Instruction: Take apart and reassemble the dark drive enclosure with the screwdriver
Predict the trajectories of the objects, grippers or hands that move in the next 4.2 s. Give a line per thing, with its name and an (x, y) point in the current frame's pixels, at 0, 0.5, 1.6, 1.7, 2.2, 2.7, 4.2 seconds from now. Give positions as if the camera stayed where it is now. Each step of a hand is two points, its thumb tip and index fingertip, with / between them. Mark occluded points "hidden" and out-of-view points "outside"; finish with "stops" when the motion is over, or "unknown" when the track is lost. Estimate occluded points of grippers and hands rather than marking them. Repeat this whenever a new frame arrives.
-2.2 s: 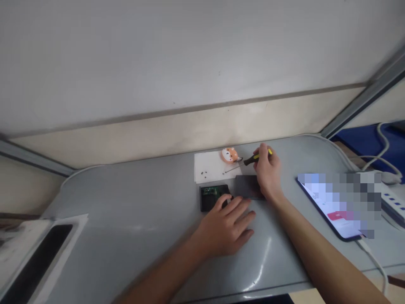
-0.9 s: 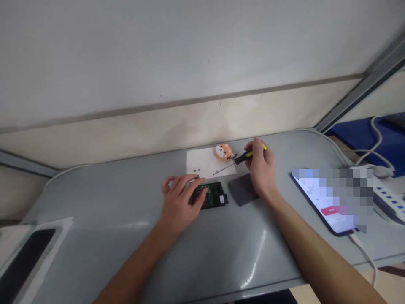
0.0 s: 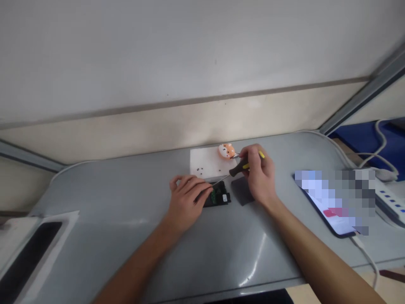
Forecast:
left hand: (210, 186)/(211, 188) (224, 206)/(216, 176) (221, 202)/(221, 188) (220, 201)/(220, 192) stops
right hand: (251, 147)/(242, 159) (241, 160)/(240, 165) (221, 171)/(229, 175) (223, 168)/(236, 174) (236, 158)/(240, 167) (236, 156)/(240, 165) (246, 149)/(231, 162)

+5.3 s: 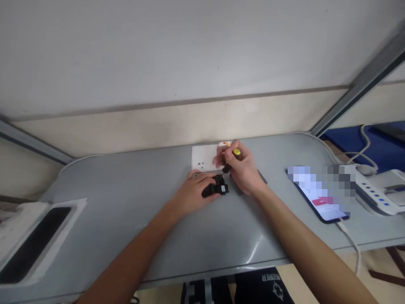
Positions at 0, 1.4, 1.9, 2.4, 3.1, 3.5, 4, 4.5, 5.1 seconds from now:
black and yellow screwdriver: (229, 165) (234, 155) (235, 154) (234, 151) (238, 153) (234, 156) (234, 150) (235, 150) (232, 153)
left hand: (219, 194)/(217, 187) (217, 191)/(217, 184) (217, 190)/(218, 183) (220, 191)/(221, 184) (222, 190)/(222, 184) (222, 191)/(223, 184) (210, 179)/(215, 176) (206, 174)/(209, 170) (209, 175)/(209, 175)
right hand: (226, 147)/(231, 155) (230, 138)/(236, 150) (236, 134)/(234, 148) (240, 132)/(227, 143) (236, 135)/(235, 151) (232, 140)/(231, 147) (234, 139)/(234, 143) (239, 136)/(237, 144) (241, 134)/(235, 146)

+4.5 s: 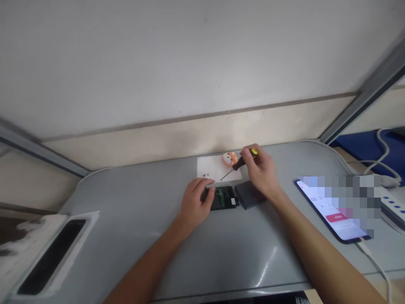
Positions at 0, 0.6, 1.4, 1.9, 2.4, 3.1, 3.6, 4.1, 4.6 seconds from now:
black and yellow screwdriver: (239, 164) (236, 167) (233, 170) (229, 168) (223, 171) (222, 175) (214, 176) (220, 169) (217, 174)
left hand: (212, 187)/(214, 183) (214, 188)/(214, 188) (212, 188)/(210, 190) (210, 187)/(210, 188) (202, 181)/(207, 183) (207, 185)/(210, 192) (210, 188)/(211, 194) stops
right hand: (242, 150)/(241, 157) (244, 148)/(240, 159) (241, 154)/(238, 161) (236, 156)/(233, 153) (225, 164)/(225, 160) (222, 169)/(223, 165) (207, 168)/(217, 168) (229, 148)/(215, 151) (222, 153)/(220, 160)

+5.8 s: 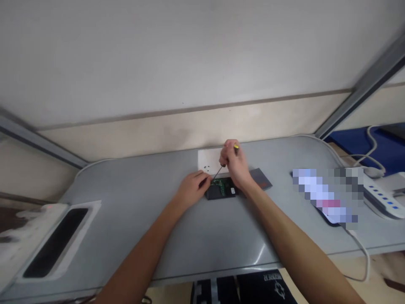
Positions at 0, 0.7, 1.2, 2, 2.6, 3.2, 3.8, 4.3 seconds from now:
black and yellow screwdriver: (225, 162) (220, 163) (221, 165) (223, 165) (257, 157) (246, 185) (234, 182) (231, 157)
dark gray enclosure cover: (259, 180) (259, 180) (259, 180) (259, 180) (259, 180) (235, 190) (228, 191) (228, 187)
left hand: (210, 178)/(211, 184) (211, 178)/(210, 185) (211, 178)/(211, 184) (210, 179)/(211, 185) (216, 199)/(217, 178) (217, 206)/(218, 183) (219, 207)/(221, 180) (220, 200)/(218, 186)
right hand: (231, 139)/(227, 147) (227, 143)/(224, 152) (217, 150)/(224, 155) (224, 145)/(227, 156) (241, 165)/(237, 157) (244, 200)/(234, 184) (223, 194)/(216, 181) (240, 144)/(232, 158)

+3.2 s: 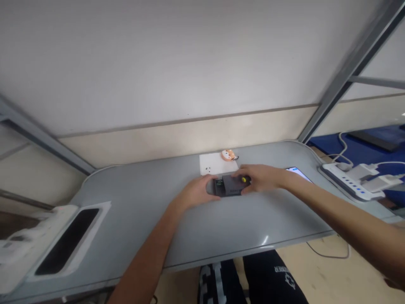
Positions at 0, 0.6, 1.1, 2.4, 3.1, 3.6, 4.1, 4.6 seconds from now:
black and yellow screwdriver: (244, 180) (234, 175) (230, 157) (234, 164) stops
dark enclosure base with green circuit board: (220, 187) (222, 188) (227, 188) (225, 177) stops
dark gray enclosure cover: (235, 184) (229, 182) (229, 181) (225, 170) stops
left hand: (220, 199)/(220, 180) (221, 201)/(222, 177) (222, 194)/(220, 182) (219, 182)/(214, 173) (219, 181)/(214, 177) stops
right hand: (243, 192)/(233, 180) (225, 185)/(219, 176) (237, 145)/(230, 158) (238, 150)/(235, 158) stops

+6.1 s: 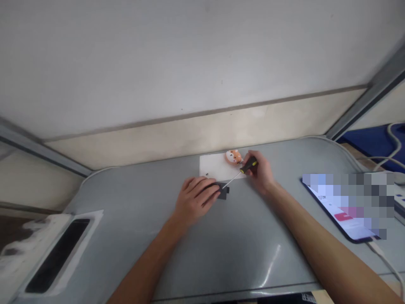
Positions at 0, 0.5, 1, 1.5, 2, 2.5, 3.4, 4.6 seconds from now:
black and yellow screwdriver: (244, 169) (244, 169) (244, 169) (245, 169) (230, 167) (229, 168) (230, 166) (232, 166)
dark enclosure base with green circuit board: (214, 191) (213, 191) (213, 191) (214, 191) (225, 199) (224, 199) (221, 203) (221, 203)
dark gray enclosure cover: (215, 186) (214, 186) (214, 186) (214, 186) (224, 194) (223, 194) (219, 196) (219, 196)
left hand: (216, 191)/(220, 189) (216, 192)/(220, 190) (215, 192)/(221, 190) (215, 191)/(223, 190) (221, 200)/(234, 196) (222, 201)/(234, 196) (205, 182)/(211, 177) (207, 185)/(213, 177)
right hand: (249, 152)/(246, 163) (249, 151)/(246, 163) (248, 152)/(246, 164) (250, 150)/(248, 163) (235, 156)/(231, 166) (235, 155)/(231, 165) (236, 153)/(232, 165) (239, 152)/(234, 164)

